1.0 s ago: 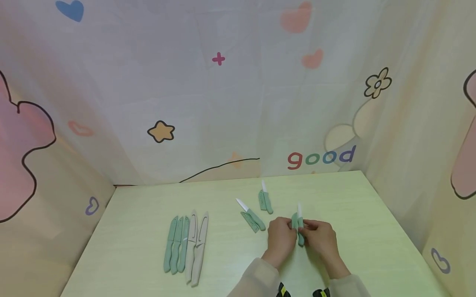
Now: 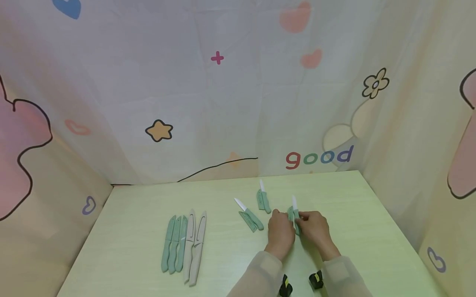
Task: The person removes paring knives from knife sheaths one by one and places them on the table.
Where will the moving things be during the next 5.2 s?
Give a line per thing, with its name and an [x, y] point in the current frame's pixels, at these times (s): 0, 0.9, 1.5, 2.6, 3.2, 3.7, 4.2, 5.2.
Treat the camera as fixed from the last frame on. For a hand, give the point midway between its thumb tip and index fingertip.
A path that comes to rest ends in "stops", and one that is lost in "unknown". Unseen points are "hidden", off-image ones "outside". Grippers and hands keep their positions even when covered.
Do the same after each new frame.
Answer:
beige knife with steel blade: [198, 249] [198, 249] [198, 249] [198, 249] [202, 248] [203, 248] [206, 249] [210, 250]
left hand: [287, 217] [286, 217] [261, 232] [209, 246] stops
right hand: [295, 212] [298, 212] [269, 230] [220, 241] [212, 245] [211, 244] [213, 243] [216, 245]

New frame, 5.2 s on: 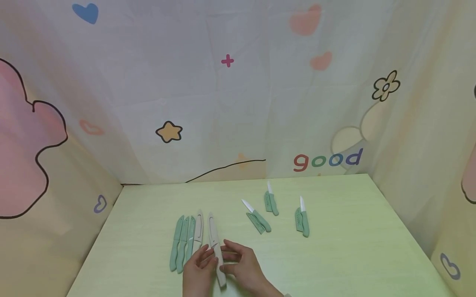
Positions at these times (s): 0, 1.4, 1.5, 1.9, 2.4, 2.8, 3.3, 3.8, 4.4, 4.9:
beige knife with steel blade: [217, 251] [232, 252] [233, 251] [242, 248] [254, 244] [263, 242] [267, 242] stops
beige slotted knife sheath: [213, 229] [228, 226] [230, 225] [239, 222] [251, 218] [261, 216] stops
left hand: [216, 244] [231, 245] [233, 244] [242, 239] [254, 236] [262, 234] [265, 235] [265, 234] [263, 216] [265, 212]
right hand: [224, 245] [235, 247] [237, 246] [245, 243] [255, 239] [264, 237] [267, 237] stops

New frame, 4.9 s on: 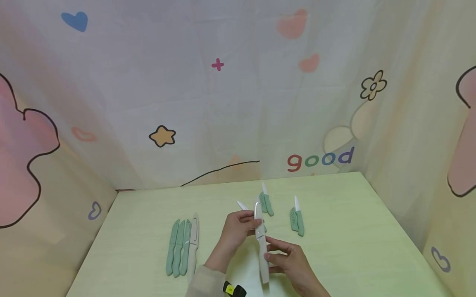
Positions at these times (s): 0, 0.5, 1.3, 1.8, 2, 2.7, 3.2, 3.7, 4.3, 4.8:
beige knife with steel blade: [263, 243] [263, 244] [263, 245] [263, 246] [263, 245] [262, 252] [263, 257] [263, 261] [263, 266] [263, 268]
beige slotted knife sheath: [259, 216] [259, 216] [259, 217] [258, 217] [258, 217] [256, 215] [256, 215] [255, 212] [252, 210] [249, 208]
left hand: [260, 212] [261, 214] [260, 214] [260, 213] [259, 212] [257, 209] [257, 209] [256, 207] [253, 206] [251, 204]
right hand: [264, 239] [262, 242] [262, 242] [262, 242] [262, 242] [261, 250] [262, 255] [263, 261] [263, 266] [263, 269]

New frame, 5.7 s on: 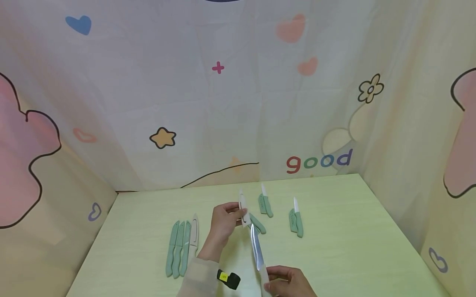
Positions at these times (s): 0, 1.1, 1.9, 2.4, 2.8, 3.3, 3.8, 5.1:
beige knife with steel blade: [263, 269] [264, 261] [265, 258] [265, 255] [265, 253] [266, 250] [267, 246] [271, 245]
beige slotted knife sheath: [244, 209] [248, 225] [250, 232] [252, 237] [253, 241] [256, 246] [258, 250] [263, 254]
left hand: [246, 204] [250, 219] [252, 224] [254, 228] [256, 232] [258, 236] [260, 240] [265, 244]
right hand: [263, 271] [264, 261] [264, 258] [264, 254] [264, 252] [265, 247] [267, 245] [271, 243]

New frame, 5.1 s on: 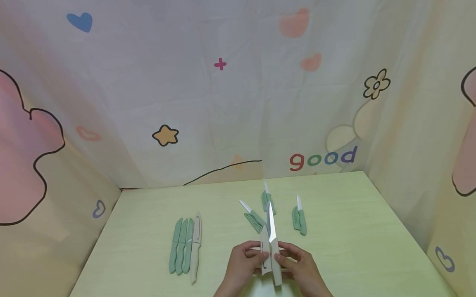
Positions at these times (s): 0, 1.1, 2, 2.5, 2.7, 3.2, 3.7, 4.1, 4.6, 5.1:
beige knife with steel blade: [274, 243] [291, 244] [314, 239] [328, 237] [330, 239] [333, 239] stops
beige slotted knife sheath: [266, 252] [282, 253] [305, 246] [314, 243] [316, 243] [322, 240] [325, 239] stops
left hand: [268, 242] [283, 245] [303, 242] [311, 240] [313, 239] [318, 237] stops
right hand: [274, 241] [289, 242] [312, 240] [325, 238] [326, 240] [330, 239] [333, 236] stops

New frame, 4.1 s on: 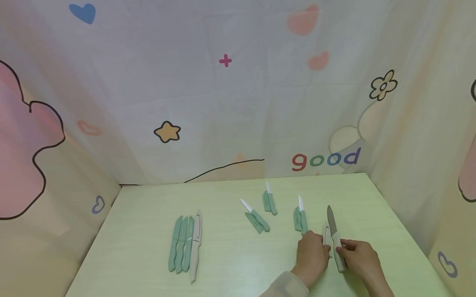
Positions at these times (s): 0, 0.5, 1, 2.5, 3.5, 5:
left hand: [323, 241] [322, 239] [322, 241] [234, 245] [199, 246] [205, 246]
right hand: [334, 237] [334, 237] [337, 236] [255, 242] [208, 245] [208, 246]

